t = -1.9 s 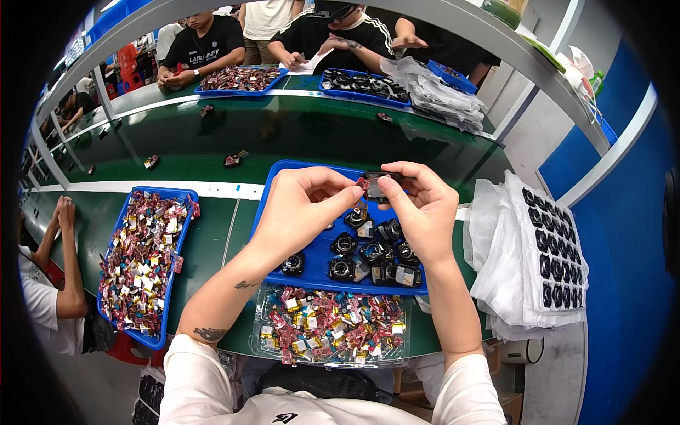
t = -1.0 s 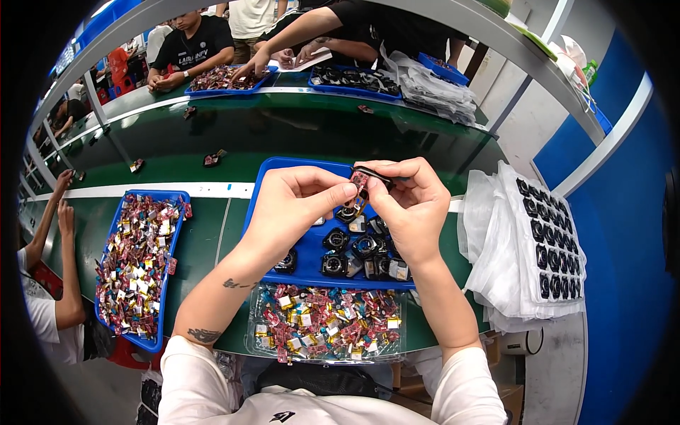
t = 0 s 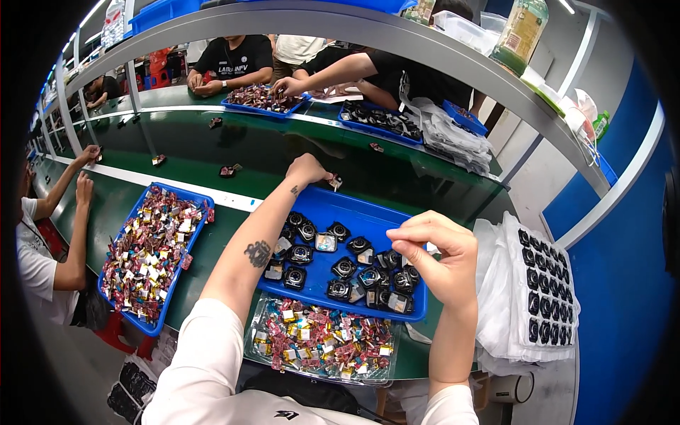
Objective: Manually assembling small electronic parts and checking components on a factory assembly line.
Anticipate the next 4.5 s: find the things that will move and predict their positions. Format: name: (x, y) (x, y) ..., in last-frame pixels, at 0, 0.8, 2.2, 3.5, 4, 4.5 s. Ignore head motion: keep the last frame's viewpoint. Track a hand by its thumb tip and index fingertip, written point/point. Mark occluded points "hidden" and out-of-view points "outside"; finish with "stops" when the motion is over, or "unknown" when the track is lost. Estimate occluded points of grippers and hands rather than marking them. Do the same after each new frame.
black housing with red circuit board: (334, 181) (253, 175) stops
red circuit board with battery: hidden hidden (392, 245) (375, 238) (364, 232) (349, 232)
left hand: (330, 179)/(318, 174) (321, 296)/(316, 289) (377, 249)/(377, 246) (363, 237)/(356, 225) (366, 248)/(359, 234) (374, 242)/(365, 240)
right hand: (398, 243)/(392, 231) (364, 285)/(397, 288) (397, 232)/(413, 217) (386, 244)/(390, 233) (389, 233)/(390, 229) (384, 238)/(380, 227)

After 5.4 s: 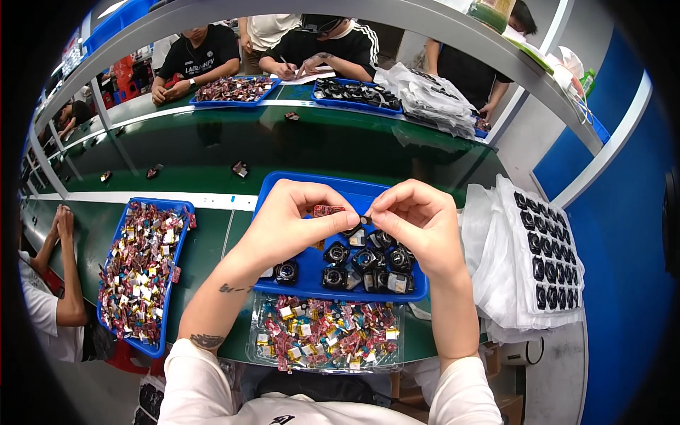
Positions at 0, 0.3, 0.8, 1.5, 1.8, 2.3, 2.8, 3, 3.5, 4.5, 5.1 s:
red circuit board with battery: (327, 211) (312, 205) (297, 212) (298, 208) (325, 217) (325, 215) (322, 216) (325, 219) (359, 216) (365, 206) (301, 166)
black plastic housing: (334, 277) (334, 277) (334, 277) (344, 222) (354, 209) (353, 211) (353, 207) (357, 208) (367, 208) (369, 205) (302, 169)
left hand: (354, 218)/(351, 221) (340, 204)/(337, 209) (347, 210)/(341, 211) (337, 202)/(336, 205) (339, 208)/(337, 209) (338, 204)/(334, 207) (342, 201)/(335, 203) (345, 206)/(341, 202) (347, 216)/(346, 208) (353, 203)/(346, 199) (293, 164)/(286, 168)
right hand: (376, 215)/(376, 207) (343, 251)/(346, 233) (334, 274)/(312, 262) (339, 226)/(336, 219) (348, 214)/(343, 197) (345, 215)/(339, 202) (352, 206)/(342, 195) (358, 204)/(348, 189) (366, 201)/(361, 191) (367, 203)/(363, 185) (453, 185)/(451, 174)

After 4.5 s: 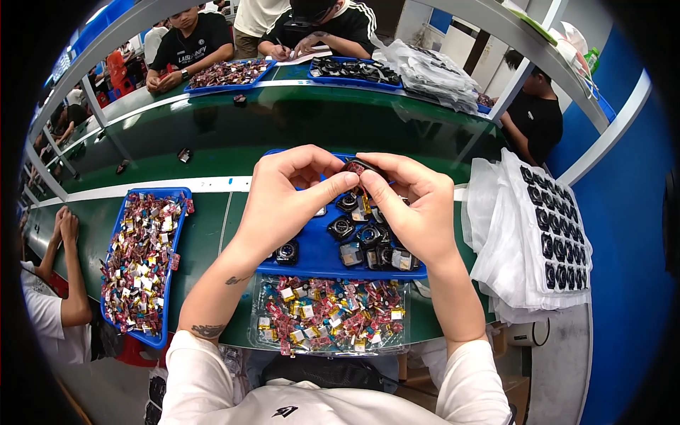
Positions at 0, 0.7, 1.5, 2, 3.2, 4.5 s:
red circuit board with battery: (357, 170) (298, 145) (305, 138) stops
black plastic housing: (363, 171) (300, 147) (308, 138) stops
red circuit board with battery: hidden hidden hidden (325, 315) (356, 192) (360, 179)
left hand: (351, 176)/(344, 173) (291, 143)/(285, 148) (324, 321)/(322, 302) (318, 318)/(317, 311) (352, 175)/(336, 172) (357, 188)/(349, 174)
right hand: (366, 175)/(361, 157) (458, 155)/(455, 142) (434, 162)/(434, 163) (399, 179)/(403, 185) (380, 178)/(392, 154) (374, 182)/(374, 169)

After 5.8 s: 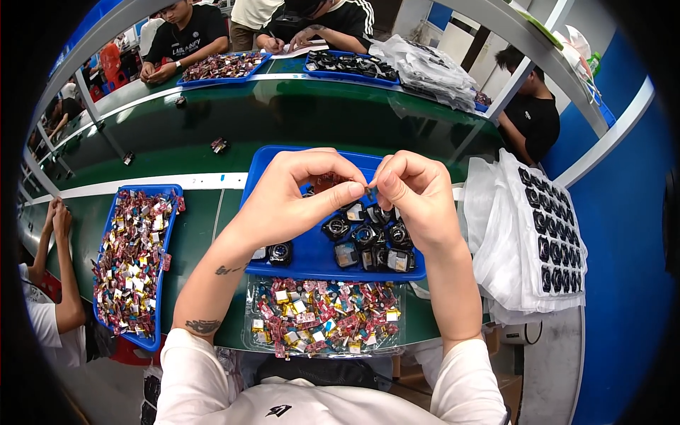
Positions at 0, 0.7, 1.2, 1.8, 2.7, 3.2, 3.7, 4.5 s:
red circuit board with battery: (329, 184) (308, 156) (310, 156) (311, 159) (313, 169) (318, 172) (356, 166) (357, 158)
black plastic housing: (345, 254) (345, 254) (347, 250) (362, 166) (356, 172) (357, 167) (371, 163) (366, 157)
left hand: (360, 191)/(359, 189) (335, 172)/(336, 167) (337, 171)/(334, 170) (336, 164)/(333, 165) (340, 169)/(342, 168) (340, 170)/(339, 168) (349, 179)/(341, 174) (349, 157)/(344, 159)
right hand: (378, 176)/(378, 190) (352, 221)/(335, 204) (353, 257)/(344, 243) (370, 160)/(376, 151) (354, 175)/(352, 154) (357, 171)/(354, 154) (376, 160)/(379, 147) (371, 165)/(372, 148)

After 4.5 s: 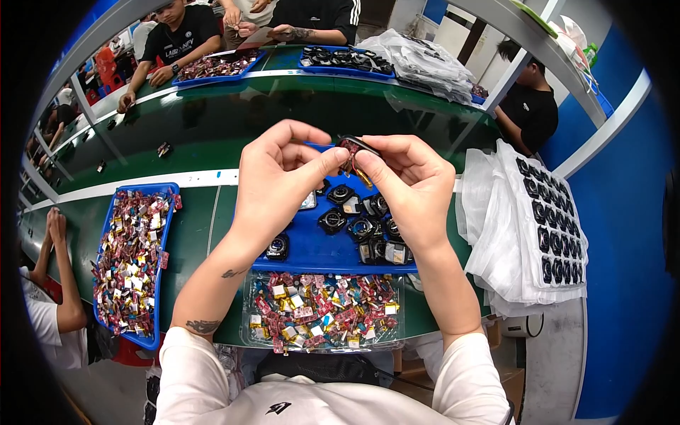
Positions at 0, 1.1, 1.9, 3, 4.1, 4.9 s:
red circuit board with battery: (350, 152) hidden (271, 136) stops
black plastic housing: (358, 150) hidden (273, 136) stops
red circuit board with battery: hidden hidden (333, 282) (330, 196) (286, 168) (279, 164)
left hand: (340, 150)/(335, 152) (275, 117)/(270, 112) (327, 278)/(328, 271) (334, 206)/(338, 189) (320, 179)/(320, 177) (313, 169)/(307, 175)
right hand: (362, 157)/(362, 140) (440, 140)/(433, 134) (361, 266)/(364, 249) (360, 189)/(358, 180) (343, 246)/(340, 231) (337, 232)/(328, 211)

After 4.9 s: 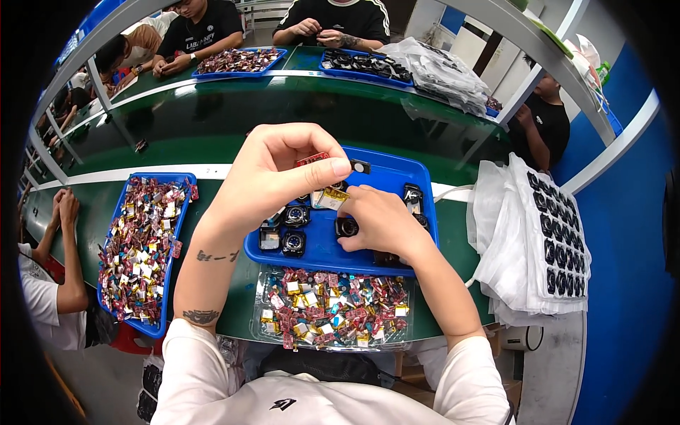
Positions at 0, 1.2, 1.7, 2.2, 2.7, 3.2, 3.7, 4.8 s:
red circuit board with battery: (312, 160) (316, 163) (355, 171) (382, 162) (387, 174) (380, 161) (372, 119) (365, 165)
black plastic housing: (346, 226) (357, 169) (378, 165) (399, 164) (400, 166) (385, 163) (376, 124) (368, 165)
left hand: (346, 168)/(338, 173) (347, 157)/(350, 162) (365, 177)/(366, 165) (361, 171)/(360, 158) (375, 189)/(373, 195) (365, 174)/(362, 175) (352, 127)/(351, 124) (328, 313)/(327, 293)
right hand: (353, 233)/(346, 211) (366, 188)/(359, 143) (382, 166)/(380, 148) (398, 158)/(406, 144) (395, 161)/(405, 153) (386, 170)/(398, 159) (419, 153)/(423, 132) (399, 177)/(394, 169)

